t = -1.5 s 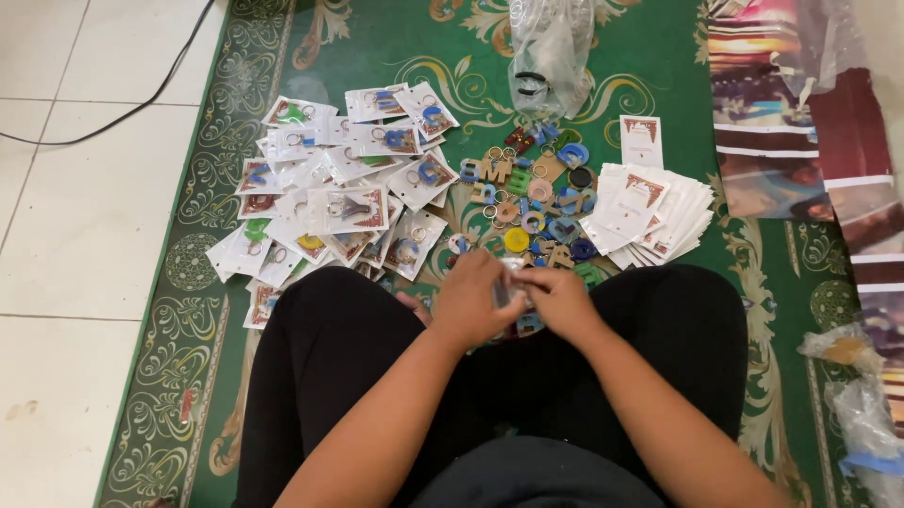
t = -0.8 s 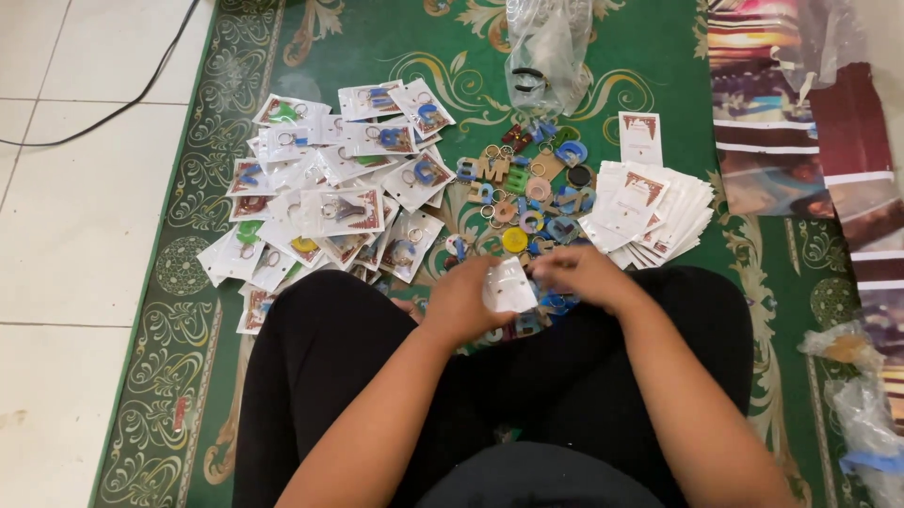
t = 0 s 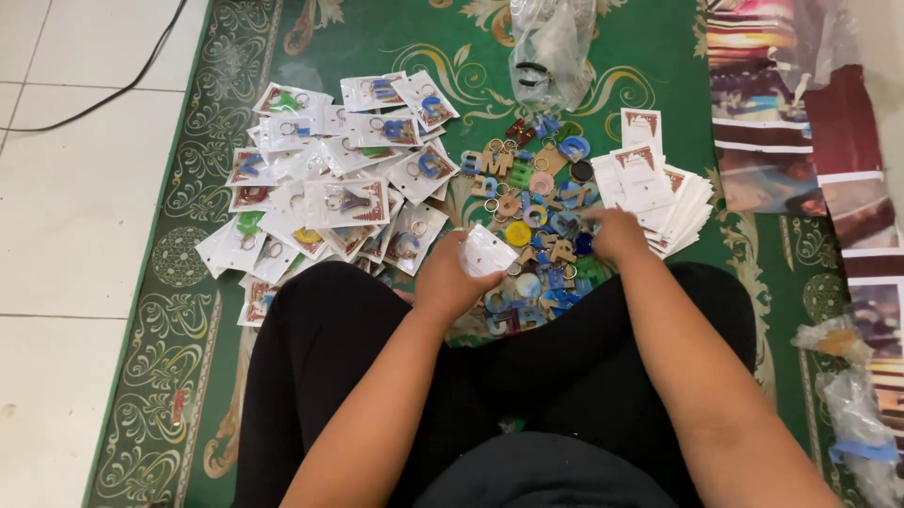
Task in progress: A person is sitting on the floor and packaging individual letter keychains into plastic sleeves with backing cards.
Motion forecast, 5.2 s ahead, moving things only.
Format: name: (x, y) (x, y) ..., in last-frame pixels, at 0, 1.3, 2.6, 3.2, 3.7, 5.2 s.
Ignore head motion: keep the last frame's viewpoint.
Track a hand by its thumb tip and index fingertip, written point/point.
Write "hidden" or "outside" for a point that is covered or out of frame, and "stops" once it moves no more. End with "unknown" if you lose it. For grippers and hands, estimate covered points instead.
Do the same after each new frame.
plastic sleeve with white backing card: (486, 254) (486, 255) (488, 257) (505, 258) (508, 260) (512, 273)
blue and tan letter keychain: hidden (546, 260) (534, 256) (578, 234) (567, 241) (525, 268)
left hand: (503, 275)/(465, 235) (505, 274)/(463, 239) (506, 276)/(466, 239) (518, 287)/(486, 235) (529, 290)/(494, 236) (527, 300)/(512, 245)
right hand: (602, 235)/(590, 221) (553, 262)/(558, 262) (535, 266)/(545, 253) (584, 216)/(568, 226) (574, 224)/(560, 219) (537, 267)/(535, 257)

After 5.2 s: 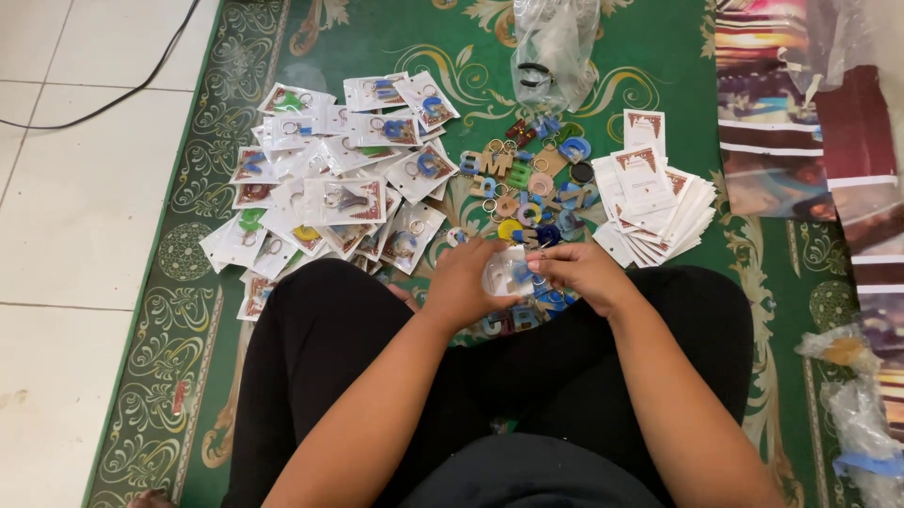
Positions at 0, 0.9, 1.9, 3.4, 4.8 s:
plastic sleeve with white backing card: (506, 274) (507, 272) (508, 274) (490, 238) (508, 283)
blue and tan letter keychain: (520, 270) (513, 268) (495, 281) (478, 250) (508, 290)
left hand: (519, 301)/(506, 246) (520, 300)/(506, 250) (518, 303)/(505, 249) (481, 237)/(464, 234) (497, 257)/(487, 255)
right hand: (530, 268)/(530, 258) (530, 256)/(532, 253) (530, 262)/(514, 258) (545, 236)/(539, 230) (517, 251)/(531, 256)

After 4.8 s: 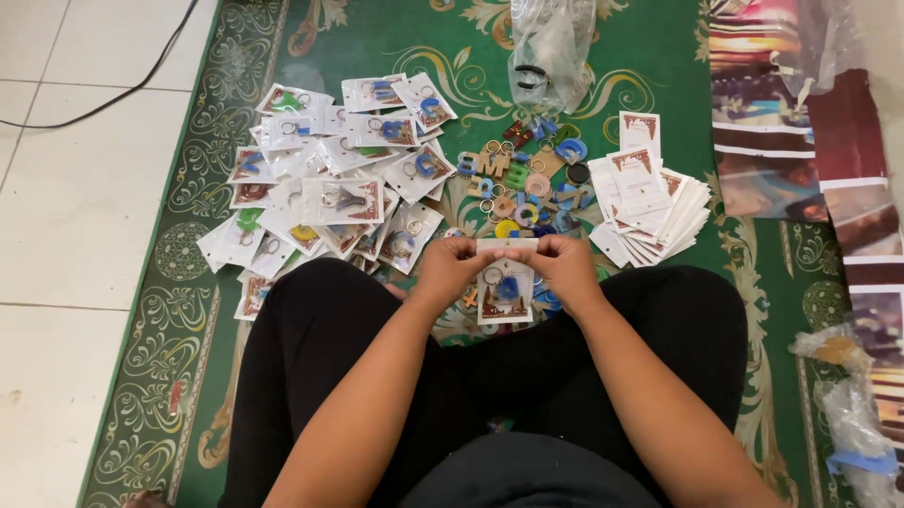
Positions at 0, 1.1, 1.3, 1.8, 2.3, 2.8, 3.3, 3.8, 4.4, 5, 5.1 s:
plastic sleeve with white backing card: (506, 282) (363, 176) (387, 167) stops
blue and tan letter keychain: (506, 289) (372, 173) (393, 165) stops
plastic sleeve with white backing card: (638, 179) (635, 183) (631, 187) (640, 201) (643, 181) (525, 259) (516, 267) (517, 271) (505, 273) (523, 285) (523, 288)
left hand: (494, 256)/(484, 255) (367, 207)/(319, 198) (377, 202)/(342, 179) (594, 344)/(572, 291) outside/(646, 455) (568, 367)/(551, 335) (523, 285)/(513, 268) (514, 275)/(510, 282) (507, 282)/(497, 296) (518, 313)/(523, 251) (518, 317)/(523, 255)
right hand: (514, 251)/(528, 256) (636, 199)/(669, 200) (633, 208)/(665, 208) (648, 228)/(685, 221) (664, 196)/(681, 194) (557, 260)/(555, 247) (523, 280)/(527, 258) (518, 282)/(521, 267) (526, 283)/(516, 289) (535, 285)/(524, 276) (530, 288)/(521, 275)

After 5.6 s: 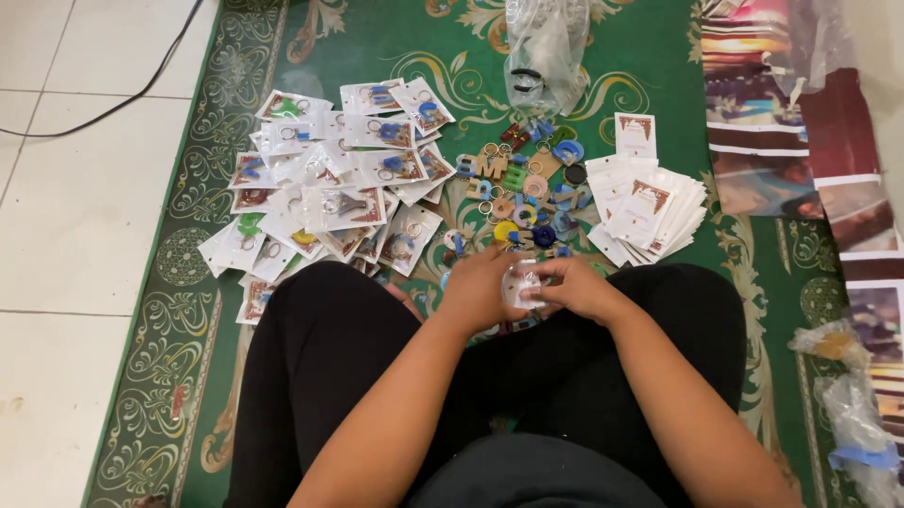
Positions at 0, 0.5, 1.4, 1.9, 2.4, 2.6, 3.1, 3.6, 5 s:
plastic sleeve with white backing card: (523, 286) (516, 287) (510, 286) (509, 286) (513, 263) (518, 268) stops
light blue letter keychain: (561, 222) (556, 227) (549, 234) (545, 230) (551, 257) (540, 266) (532, 269) (532, 269) (508, 276)
left hand: (530, 313)/(521, 260) (526, 312)/(505, 274) (522, 308)/(498, 273) (519, 306)/(495, 272) (524, 289)/(507, 238) (525, 297)/(514, 240) (523, 296)/(516, 241) (525, 303)/(521, 245) (526, 296)/(516, 243)
right hand: (521, 295)/(517, 273) (550, 221)/(540, 199) (548, 238)/(551, 233) (553, 224)/(564, 220) (557, 257)/(568, 232) (546, 267)/(550, 237) (541, 268)/(548, 239) (540, 267)/(548, 243) (551, 248)/(549, 241)

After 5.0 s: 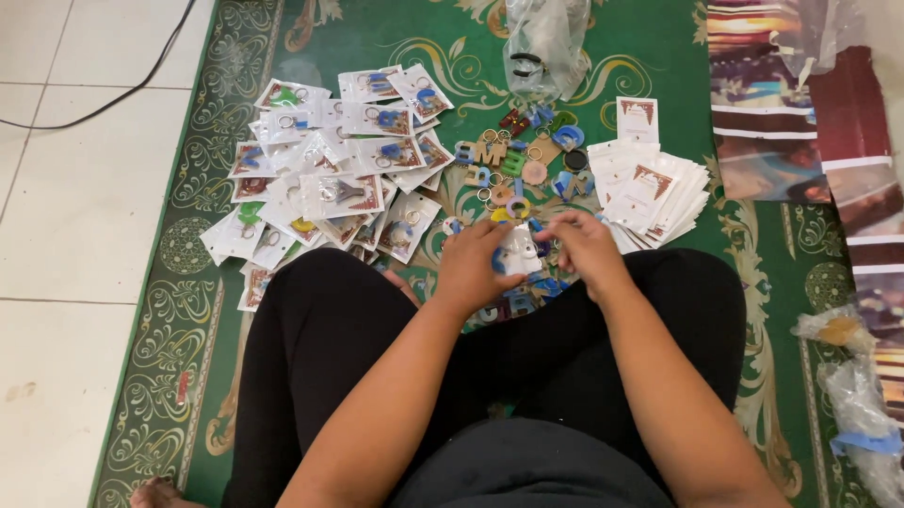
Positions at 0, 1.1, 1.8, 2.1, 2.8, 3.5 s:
plastic sleeve with white backing card: (517, 251) (520, 256) (510, 235) (511, 235) (493, 211) (513, 254)
light blue letter keychain: (501, 260) (503, 261) (496, 238) (501, 236) (490, 219) (514, 263)
left hand: (520, 279)/(511, 227) (520, 286)/(516, 234) (470, 227)/(470, 219) (487, 231)/(481, 224) (480, 222)/(472, 215) (521, 244)/(510, 237)
right hand: (547, 232)/(544, 225) (532, 250)/(517, 246) (550, 239)/(520, 228) (554, 243)/(518, 226) (560, 212)/(557, 204) (531, 231)/(533, 231)

